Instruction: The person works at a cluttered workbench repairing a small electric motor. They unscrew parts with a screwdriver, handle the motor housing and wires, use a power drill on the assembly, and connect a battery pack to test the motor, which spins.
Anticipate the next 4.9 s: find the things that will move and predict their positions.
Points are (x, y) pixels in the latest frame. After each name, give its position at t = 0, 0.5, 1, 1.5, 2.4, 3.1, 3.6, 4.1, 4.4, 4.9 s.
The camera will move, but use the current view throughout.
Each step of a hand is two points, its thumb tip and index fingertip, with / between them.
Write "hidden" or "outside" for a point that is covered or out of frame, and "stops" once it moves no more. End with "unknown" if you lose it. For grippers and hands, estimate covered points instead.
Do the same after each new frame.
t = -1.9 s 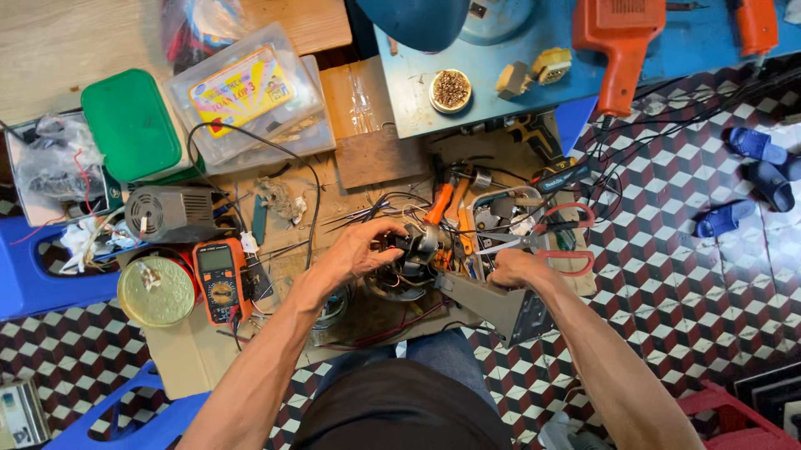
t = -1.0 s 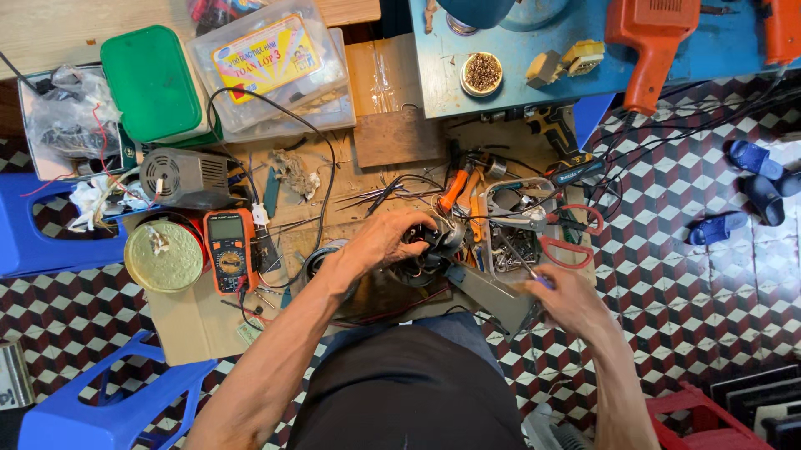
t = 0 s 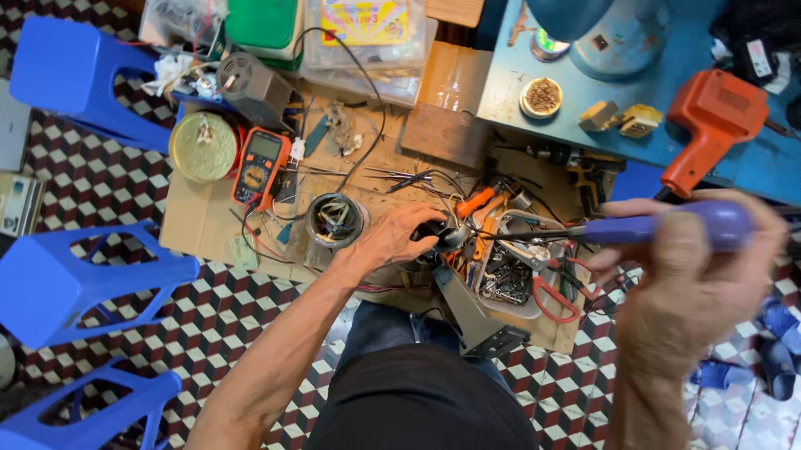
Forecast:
purple-handled screwdriver: (613, 231) (562, 114) (441, 140) (423, 147) (414, 153) (405, 151) (406, 154) (403, 155) (398, 158) (396, 162)
electric motor assembly with gray bracket: (442, 246) (428, 233) (417, 223) (415, 222) (415, 222) (416, 223) (415, 224) (413, 223) (414, 226) (409, 229)
left hand: (435, 240)/(443, 219) (433, 220)/(438, 211) (425, 220)/(426, 192) (426, 221)/(424, 201) (425, 222)/(421, 205) (424, 224)/(421, 205) (424, 224)/(421, 205) (423, 221)/(420, 206) (426, 230)/(423, 209) (409, 227)/(415, 195)
right hand: (672, 225)/(689, 208) (519, 124)/(522, 125) (425, 162)/(439, 152) (411, 164)/(416, 149) (405, 170)/(412, 156) (399, 169)/(412, 159) (398, 169)/(414, 158) (405, 183)/(412, 173) (398, 186)/(407, 180) (400, 197)/(413, 194)

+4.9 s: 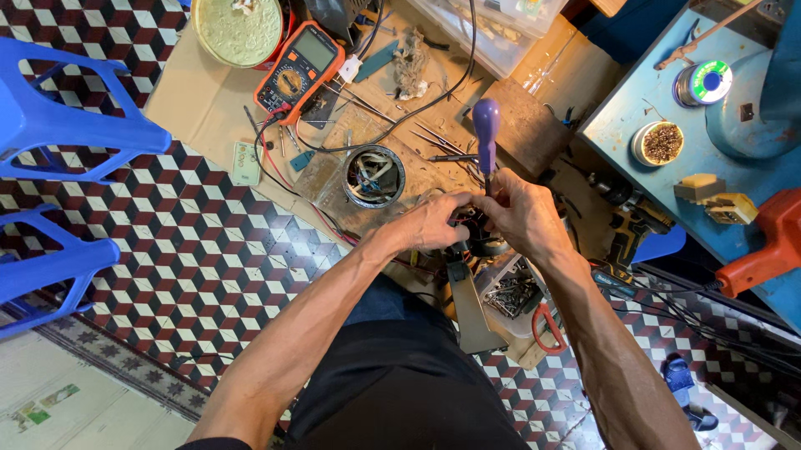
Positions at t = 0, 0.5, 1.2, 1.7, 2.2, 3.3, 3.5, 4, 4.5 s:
purple-handled screwdriver: (487, 160) (483, 159) (472, 171) (464, 173) (461, 170) (468, 173) (468, 172) (469, 174) (478, 177)
left hand: (464, 229)/(479, 195) (495, 135)/(481, 107) (478, 130)/(463, 113) (459, 130)/(453, 108) (457, 123)/(451, 103) (460, 129)/(456, 96) (459, 117)/(457, 106) (455, 68)/(460, 117) (454, 60)/(455, 123)
right hand: (476, 201)/(488, 201) (476, 203)/(489, 206) (485, 249)/(507, 219) (491, 246)/(500, 228) stops

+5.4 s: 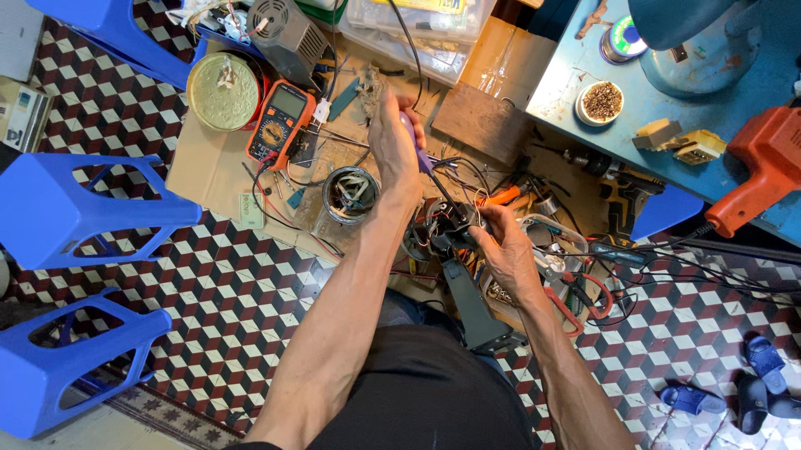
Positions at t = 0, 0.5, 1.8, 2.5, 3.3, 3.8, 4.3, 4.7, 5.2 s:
purple-handled screwdriver: (424, 164) (426, 167) (434, 156) (437, 154) (430, 153) (444, 148) (459, 198) (552, 257) (517, 279)
left hand: (384, 89)/(409, 104) (377, 86)/(408, 117) (400, 66)/(420, 101) (413, 76)/(433, 100) (400, 77)/(436, 96) (438, 100)/(448, 93) (481, 213)/(461, 169) (427, 277)/(420, 238) (424, 245)/(441, 200)
right hand: (472, 232)/(480, 212) (472, 232)/(478, 212) (474, 232)/(481, 211) (473, 230)/(480, 209) (452, 224)/(470, 191) (453, 222)/(464, 199) (523, 204)/(484, 213) (541, 256)/(552, 259) (463, 292)/(474, 262)

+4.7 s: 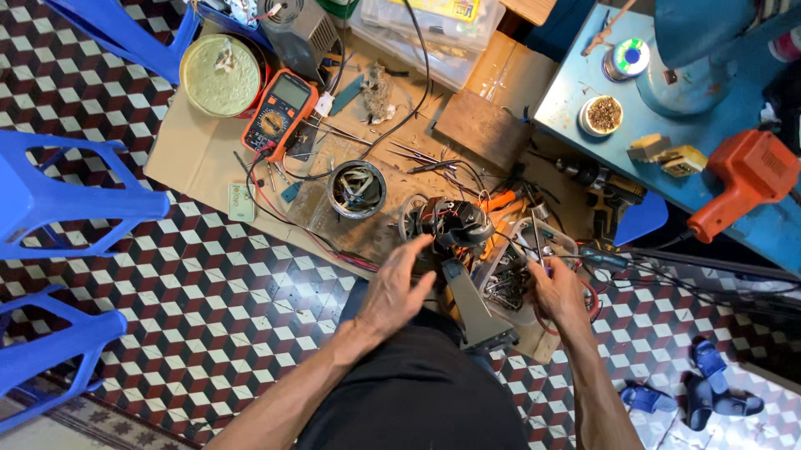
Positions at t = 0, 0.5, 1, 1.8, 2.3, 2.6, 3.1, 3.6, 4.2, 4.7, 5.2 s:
purple-handled screwdriver: (542, 260) (511, 279) stops
electric motor assembly with gray bracket: (456, 234) (456, 238) (472, 228) (467, 235) (462, 237) stops
left hand: (433, 274)/(427, 235) (425, 244)/(442, 201) (466, 235)/(477, 190) (471, 202)/(476, 193) (468, 206)/(477, 198) (463, 235)/(474, 196) (465, 237)/(478, 198) (465, 237)/(478, 199) (467, 237)/(485, 175) (465, 237)/(484, 179) (473, 215)/(473, 194)
right hand: (534, 259)/(542, 262) (456, 293)/(467, 263) (462, 297)/(476, 266) (448, 304)/(459, 280) (444, 305)/(452, 289) (443, 302)/(450, 290) (438, 300)/(449, 284) stops

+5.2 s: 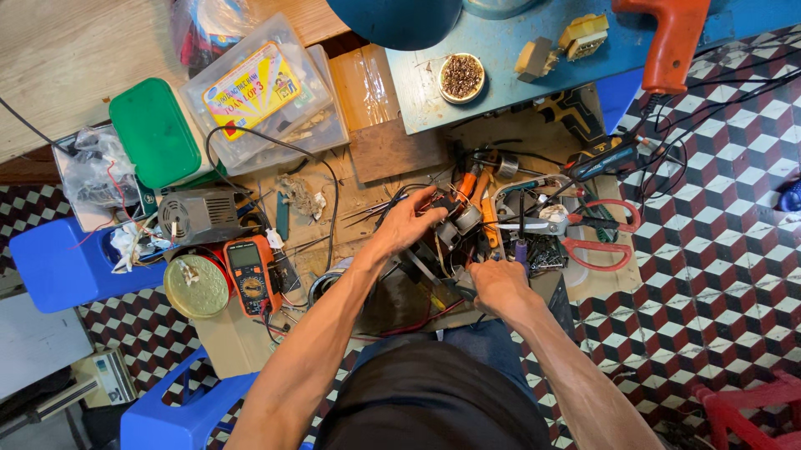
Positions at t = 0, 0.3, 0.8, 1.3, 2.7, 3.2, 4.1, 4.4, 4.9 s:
purple-handled screwdriver: (521, 247) (521, 247) (521, 247) (521, 247) (411, 246) (373, 221) (371, 228) stops
electric motor assembly with gray bracket: (452, 225) (453, 227) (439, 237) (427, 241) (434, 251) stops
left hand: (444, 213)/(434, 186) (449, 205)/(438, 185) (429, 227)/(427, 201) (416, 249)/(413, 218) (441, 259)/(432, 223) stops
right hand: (482, 303)/(481, 284) (481, 306)/(481, 285) (477, 302)/(467, 274) (466, 300)/(461, 268) (391, 243)/(399, 197) (337, 206)/(337, 166) (338, 215)/(336, 178) stops

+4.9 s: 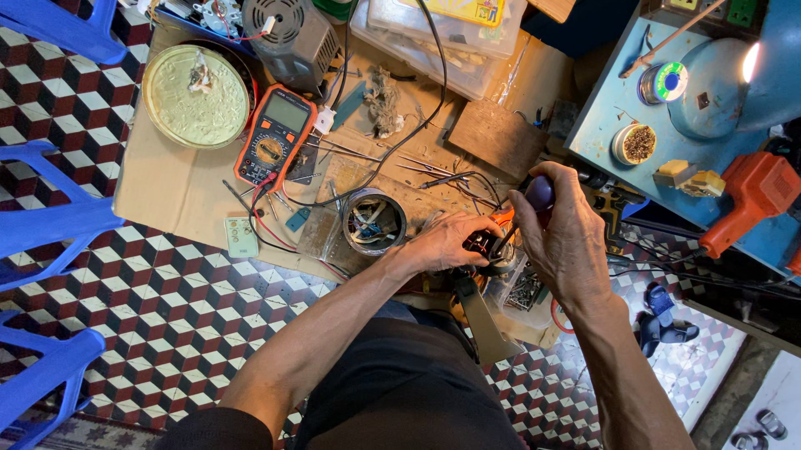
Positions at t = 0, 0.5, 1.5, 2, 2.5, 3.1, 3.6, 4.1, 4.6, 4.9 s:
purple-handled screwdriver: (516, 225) (516, 224) hidden hidden hidden hidden hidden hidden hidden (472, 228)
left hand: (484, 267)/(496, 236) (485, 265)/(498, 235) (481, 266)/(490, 231) (462, 270)/(432, 253) (471, 261)/(453, 244) (475, 257)/(459, 246) (480, 256)/(479, 230) (478, 253)/(466, 245) (477, 254)/(482, 238) (483, 253)/(484, 227)
right hand: (511, 198)/(539, 173) (511, 198)/(538, 172) (463, 192)/(494, 187) (439, 199)/(452, 192) (432, 196)/(436, 188) (445, 196)/(460, 180) (450, 199)/(462, 189) (426, 203)/(427, 195) (436, 210)/(422, 197) (428, 190)/(429, 178)

